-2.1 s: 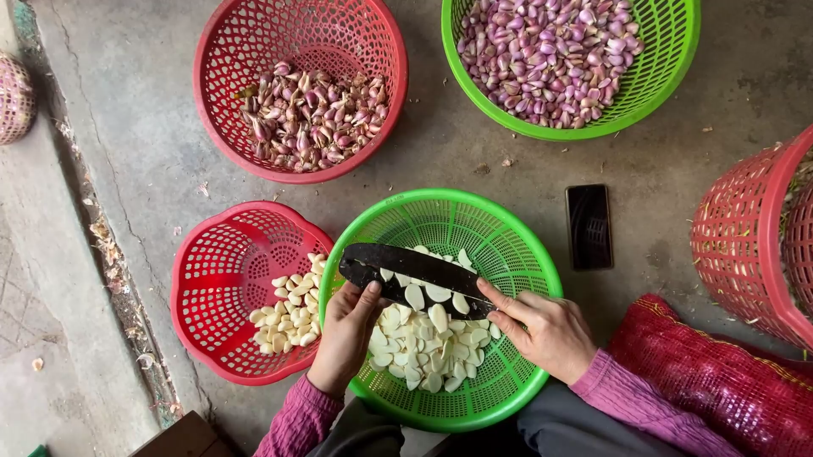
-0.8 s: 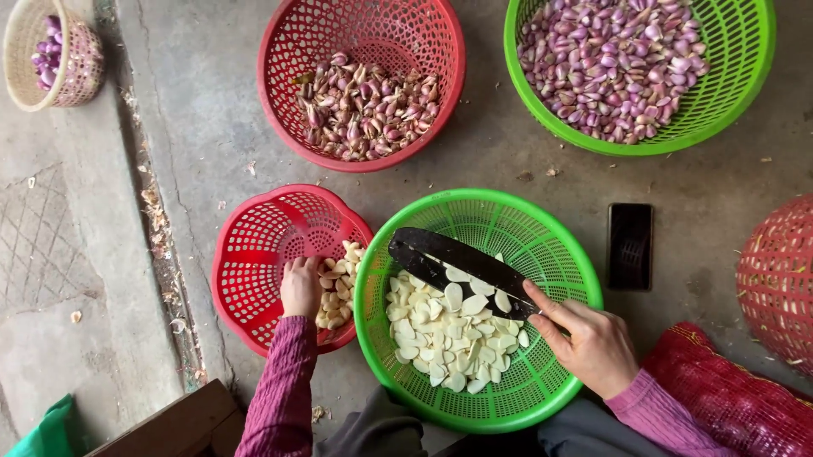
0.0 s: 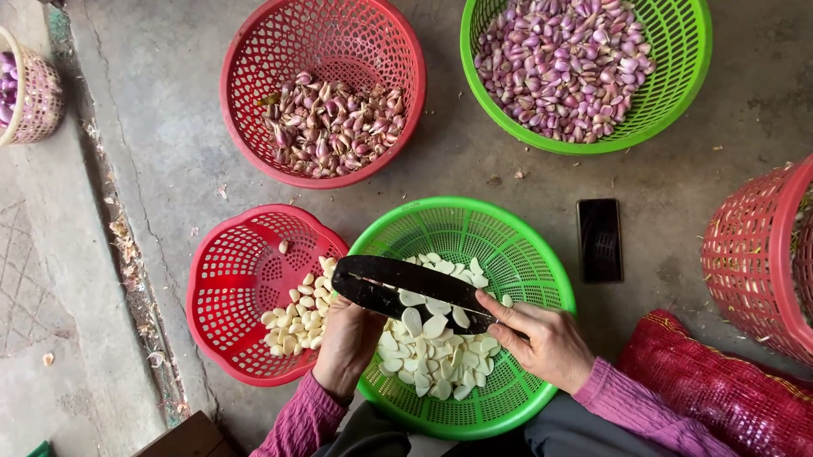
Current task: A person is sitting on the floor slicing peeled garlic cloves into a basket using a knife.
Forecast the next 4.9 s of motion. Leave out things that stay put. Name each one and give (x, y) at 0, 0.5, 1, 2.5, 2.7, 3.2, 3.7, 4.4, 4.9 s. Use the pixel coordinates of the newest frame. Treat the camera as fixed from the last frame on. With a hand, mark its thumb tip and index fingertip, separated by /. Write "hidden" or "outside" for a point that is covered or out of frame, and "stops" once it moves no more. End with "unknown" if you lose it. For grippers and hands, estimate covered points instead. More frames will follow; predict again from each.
black slotted slicing knife: (413, 291) (416, 297) (418, 289) (432, 276) (435, 276) (423, 277) (409, 283) (426, 273) (427, 279)
pinkish peeled garlic clove: (283, 246) (283, 246) (283, 246) (287, 247) (289, 249) (313, 255) hidden hidden hidden
left hand: (375, 293)/(377, 285) (391, 298)/(391, 293) (369, 281)/(390, 276) (292, 244)/(284, 241) (288, 251)/(286, 249) (312, 270)/(299, 247) (382, 294)/(384, 282) (365, 279)/(396, 267) (388, 292)/(398, 276)
right hand: (493, 327)/(481, 295) (497, 331)/(483, 300) (498, 325)/(486, 293) (506, 315)/(495, 283) (509, 317)/(497, 284) (495, 321)/(488, 286) (487, 321)/(477, 290) (501, 317)/(492, 285) (502, 319)/(493, 288)

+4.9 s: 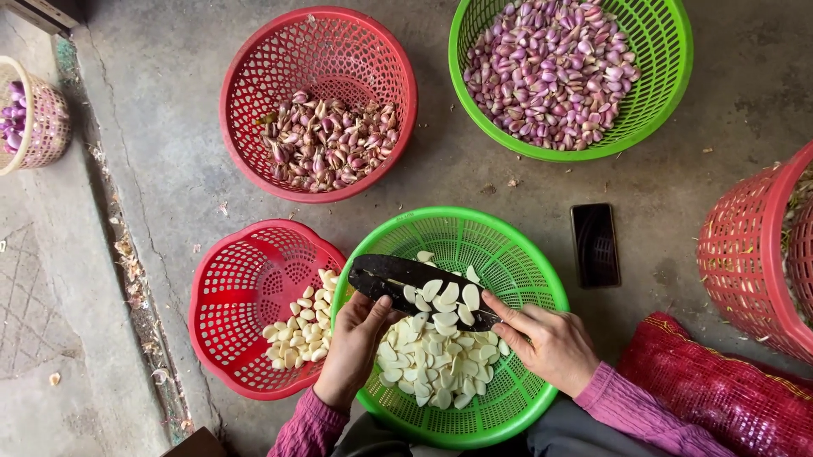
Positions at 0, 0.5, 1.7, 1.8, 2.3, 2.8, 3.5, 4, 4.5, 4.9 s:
black slotted slicing knife: (424, 288) (421, 294) (425, 289) (420, 284) (407, 290) (413, 286) (417, 292) (438, 283) (437, 284) (413, 279)
left hand: (386, 302)/(396, 286) (382, 302)/(388, 292) (311, 280)/(302, 263) (320, 290)/(318, 269) (372, 296)/(374, 286) (366, 283)/(394, 279) (373, 295)/(383, 288) (313, 271)/(316, 267) (325, 272)/(319, 274) (324, 291)/(326, 270)
right hand: (499, 326)/(489, 296) (498, 328)/(488, 299) (494, 333)/(484, 304) (490, 326)/(480, 296) (485, 326)/(476, 297) (489, 325)/(480, 293) (493, 325)/(483, 296) (494, 331)/(491, 343) (489, 331)/(478, 339) (481, 322)/(472, 291)

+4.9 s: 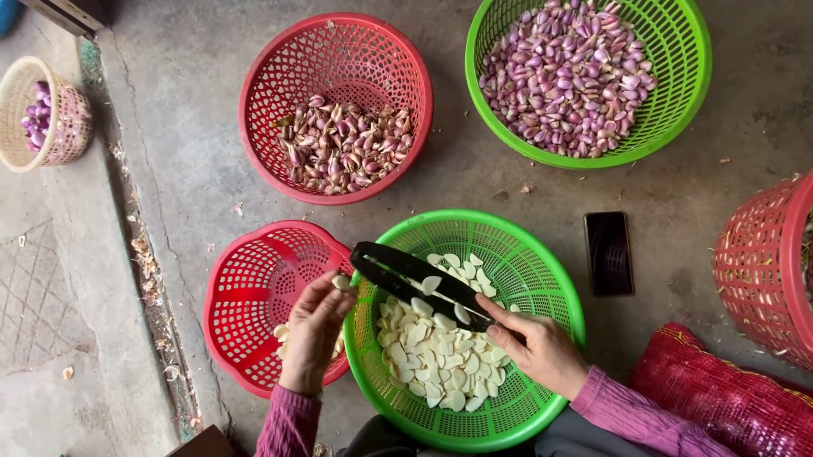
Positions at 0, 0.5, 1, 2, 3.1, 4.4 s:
black slotted slicing knife: (423, 284) (409, 299) (417, 286) (432, 283) (430, 287) (404, 293)
left hand: (335, 295)/(337, 273) (385, 304)/(390, 292) (391, 299)/(403, 289) (418, 326)/(418, 321) (435, 347)/(440, 331) (369, 295)/(371, 288)
right hand: (491, 329)/(482, 298) (487, 332)/(477, 303) (491, 326)/(482, 293) (510, 317)/(503, 285) (505, 316)/(498, 282) (481, 327)/(473, 293)

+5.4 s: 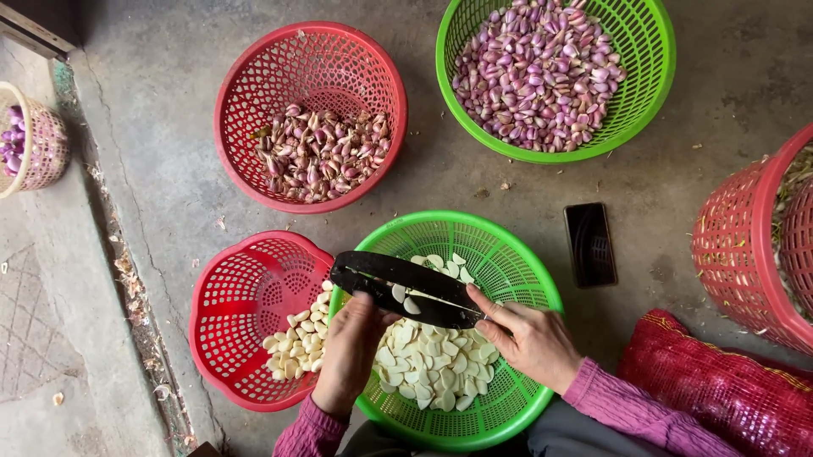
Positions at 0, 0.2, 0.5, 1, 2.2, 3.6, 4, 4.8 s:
black slotted slicing knife: (406, 289) (408, 290) (409, 297) (411, 300) (410, 307) (400, 298) (400, 301) (411, 297)
left hand: (363, 299)/(373, 315) (375, 303)/(392, 311) (369, 301)/(380, 295) (367, 302)/(379, 304) (301, 308)/(308, 303) (373, 305)/(373, 295) (387, 306)/(387, 300) (365, 294)/(379, 288)

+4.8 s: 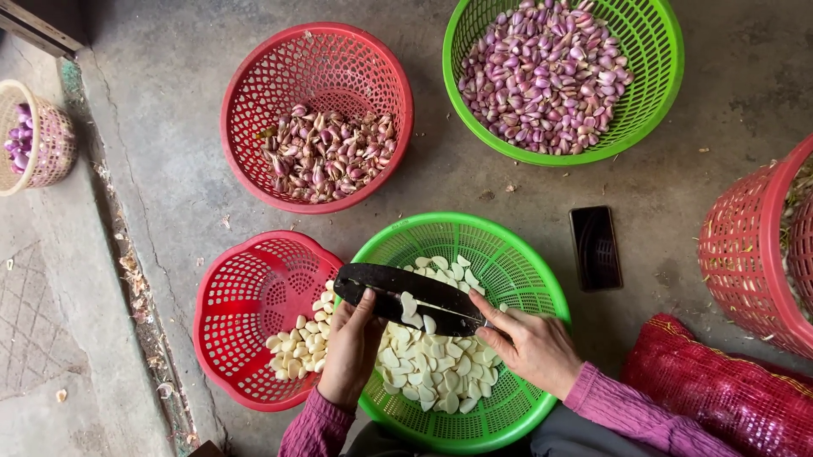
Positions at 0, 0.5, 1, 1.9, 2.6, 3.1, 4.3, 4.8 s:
black slotted slicing knife: (412, 298) (414, 290) (412, 295) (423, 270) (397, 289) (405, 285) (419, 300) (523, 226)
left hand: (366, 295)/(379, 289) (382, 302)/(396, 293) (436, 335)/(439, 324) (307, 284)/(304, 279) (371, 299)/(375, 289) (378, 299)/(390, 289) (393, 309)/(400, 297) (378, 239)/(389, 237)
right hand: (480, 328)/(473, 292) (488, 323)/(483, 287) (491, 318)/(481, 289) (488, 326)/(486, 283) (473, 326)/(465, 286) (478, 320)/(473, 282) (504, 317)/(500, 282) (565, 299)/(579, 267)

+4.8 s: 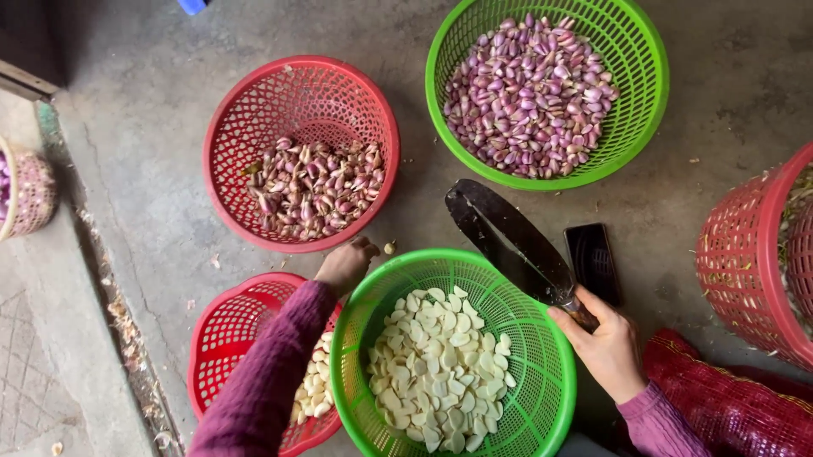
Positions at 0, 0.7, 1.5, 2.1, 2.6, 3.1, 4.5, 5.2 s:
black slotted slicing knife: (511, 244) (513, 245) (509, 242) (458, 251) (399, 313) (404, 317) (417, 322) (412, 326)
small garlic piece: (389, 248) (368, 257) (344, 269) hidden hidden hidden hidden hidden
left hand: (367, 256)/(379, 253) (380, 250)/(383, 241) (344, 280)/(345, 258) (307, 295)/(309, 281) (356, 319)/(364, 303) (386, 331)/(394, 319) (379, 325)/(391, 317) (438, 347)/(439, 337)
right hand: (555, 318)/(569, 285) (560, 316)/(577, 286) (555, 316)/(571, 284) (533, 329)/(538, 287) (478, 356)/(469, 312) (485, 359)/(476, 317) (494, 361)/(485, 321) (502, 349)/(490, 319)

